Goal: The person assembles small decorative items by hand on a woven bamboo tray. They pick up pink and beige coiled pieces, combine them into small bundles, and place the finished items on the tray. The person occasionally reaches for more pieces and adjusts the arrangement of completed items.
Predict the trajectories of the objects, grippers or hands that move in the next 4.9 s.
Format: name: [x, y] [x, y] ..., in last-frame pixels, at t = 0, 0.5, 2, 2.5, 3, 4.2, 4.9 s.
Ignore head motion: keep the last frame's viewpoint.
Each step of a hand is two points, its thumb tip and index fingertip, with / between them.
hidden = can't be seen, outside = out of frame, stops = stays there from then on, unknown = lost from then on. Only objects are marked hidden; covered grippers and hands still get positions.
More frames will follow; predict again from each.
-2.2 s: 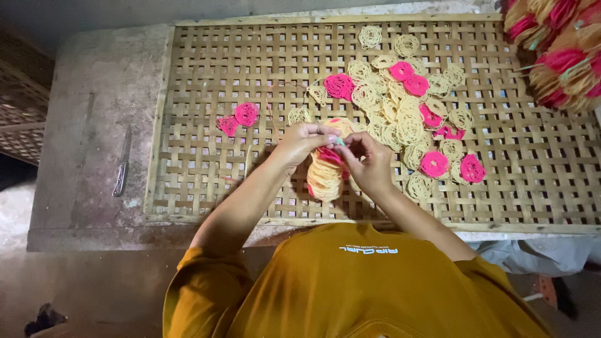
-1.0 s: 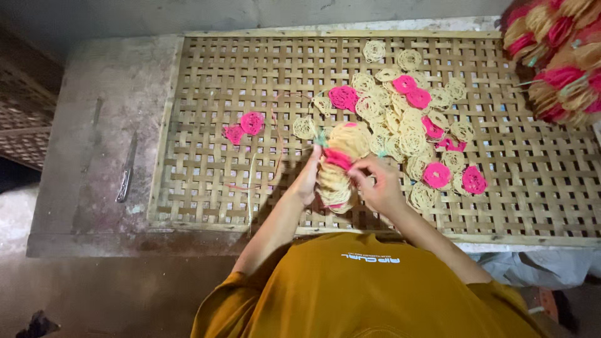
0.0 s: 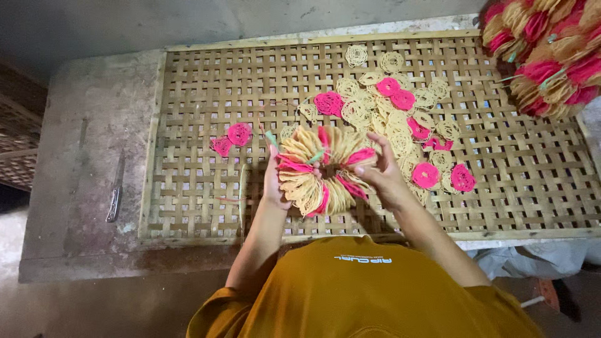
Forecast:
ring bundle of beige and pink coils: [324, 170] [333, 171] hidden hidden outside [483, 63] outside
left hand: [272, 145]/[310, 149] [299, 136]/[328, 143] [251, 154]/[246, 141] [265, 148]/[258, 139] [330, 90]/[385, 93] [286, 129]/[285, 110] [248, 157]/[237, 143]
right hand: [356, 174]/[370, 142] [366, 167]/[344, 162] unknown

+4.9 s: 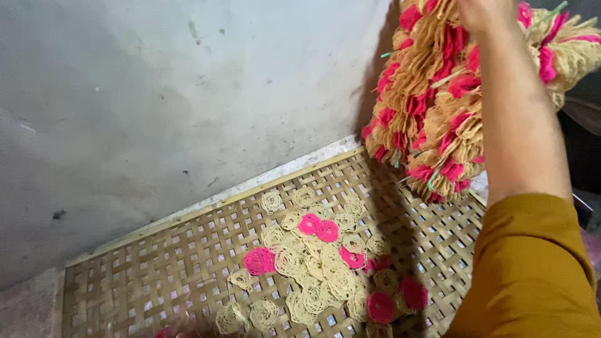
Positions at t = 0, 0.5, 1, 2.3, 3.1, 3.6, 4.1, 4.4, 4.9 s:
ring bundle of beige and pink coils: [449, 127] [514, 75] [514, 75] hidden hidden hidden hidden hidden hidden
thin pink string: hidden hidden hidden [313, 307] outside hidden hidden hidden [427, 267]
left hand: [196, 322]/[181, 308] [211, 330]/[192, 314] outside/[245, 326] outside [305, 280]/[295, 255] [262, 198]/[251, 181] [315, 215]/[316, 213] [300, 251]/[304, 240] [332, 238]/[339, 226]

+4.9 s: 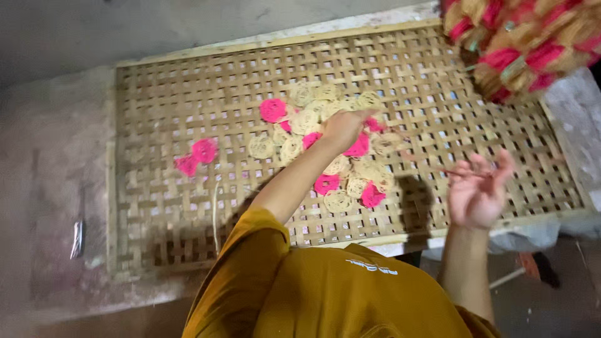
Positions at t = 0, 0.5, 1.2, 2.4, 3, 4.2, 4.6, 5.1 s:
thin pink string: [451, 172] [475, 137] [459, 177] [366, 184] [357, 191] hidden hidden hidden
small stack of beige coils: hidden hidden hidden hidden [353, 153] [375, 145] [361, 156] [363, 165]
small beige coil: hidden hidden [276, 130] [194, 162] stops
left hand: [364, 126]/[376, 116] [199, 136]/[196, 125] [279, 125]/[275, 117] [327, 188]/[333, 168] [333, 150]/[335, 143] [346, 145]/[341, 135] [338, 158]/[341, 147] [350, 158]/[358, 153]
right hand: [513, 170]/[501, 158] [546, 114]/[529, 120] [543, 166]/[524, 175] [400, 175]/[390, 179] [373, 156]/[373, 144] [392, 143]/[388, 142] [373, 140]/[363, 142] [366, 149]/[364, 154]

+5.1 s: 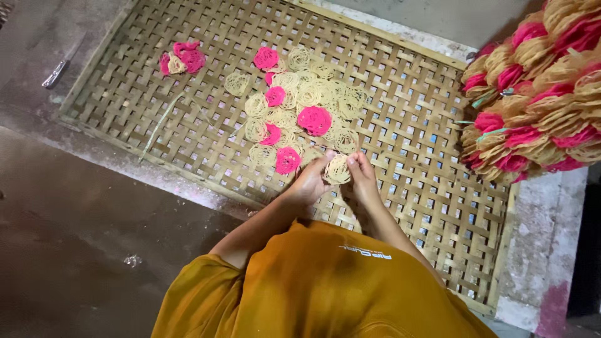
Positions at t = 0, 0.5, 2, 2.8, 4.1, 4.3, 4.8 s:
thin pink string: hidden [353, 161] hidden [402, 241] hidden hidden [388, 220]
small stack of beige coils: [338, 169] [327, 155] [360, 191] [355, 186] [365, 197] [352, 183] hidden
left hand: [330, 156]/[341, 156] [321, 156]/[323, 141] [353, 181]/[364, 171] [337, 155]/[355, 135] [361, 177]/[378, 169] [332, 118]/[333, 95] [294, 115]/[299, 111]
right hand: [348, 155]/[345, 160] [356, 173]/[356, 175] [400, 193]/[404, 179] [364, 180]/[362, 178] [374, 181]/[375, 171] [374, 174]/[370, 170] [328, 172]/[335, 162]

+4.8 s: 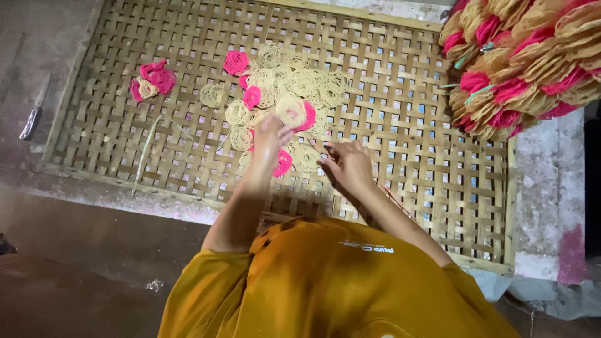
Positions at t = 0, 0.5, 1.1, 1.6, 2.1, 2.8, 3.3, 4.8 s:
beige coil: [291, 111] [313, 135] [350, 160] hidden hidden hidden hidden hidden
left hand: [278, 112]/[282, 106] [301, 133]/[307, 127] [335, 163]/[343, 149] [320, 164]/[319, 132] [315, 141]/[321, 131] [336, 169]/[348, 149] [329, 193]/[324, 164] [348, 174]/[357, 155]
right hand: [323, 162]/[329, 150] [331, 155]/[331, 155] [346, 167]/[345, 159] [360, 157]/[356, 154] [340, 165]/[338, 167] [359, 163]/[355, 155] [360, 162]/[358, 157] [363, 166]/[363, 150]

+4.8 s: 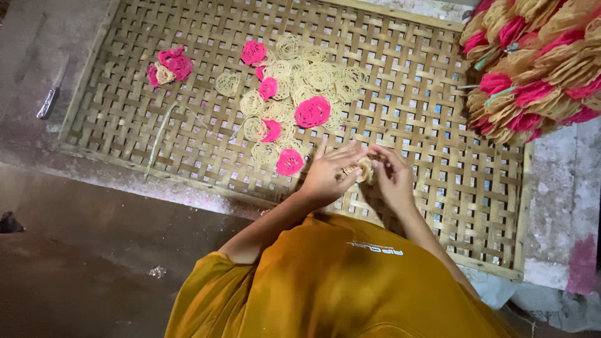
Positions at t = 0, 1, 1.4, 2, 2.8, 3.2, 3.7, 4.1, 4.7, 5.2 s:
small stack of beige coils: [363, 170] [345, 167] [345, 167] [358, 168] [346, 166] [347, 167] [352, 165] [349, 167] stops
beige coil: hidden [325, 119] [337, 130] [357, 165] hidden hidden hidden hidden hidden hidden
beige coil: hidden hidden hidden hidden hidden [344, 120] [351, 159] hidden hidden hidden
left hand: [357, 172]/[368, 153] [310, 122]/[310, 120] [324, 136]/[321, 134] [354, 159]/[359, 155] [344, 93]/[348, 86] [336, 116]/[342, 109] [351, 143]/[362, 135] [322, 96]/[339, 79] [320, 115]/[329, 109] [343, 142]/[351, 132]
right hand: [372, 165]/[373, 149] [343, 146]/[343, 148] [344, 144]/[344, 147] [378, 164]/[376, 154] [357, 146]/[353, 146] [353, 138]/[351, 142] [371, 156]/[371, 141] [363, 153]/[359, 150] [340, 143]/[337, 147] [352, 149]/[350, 145]

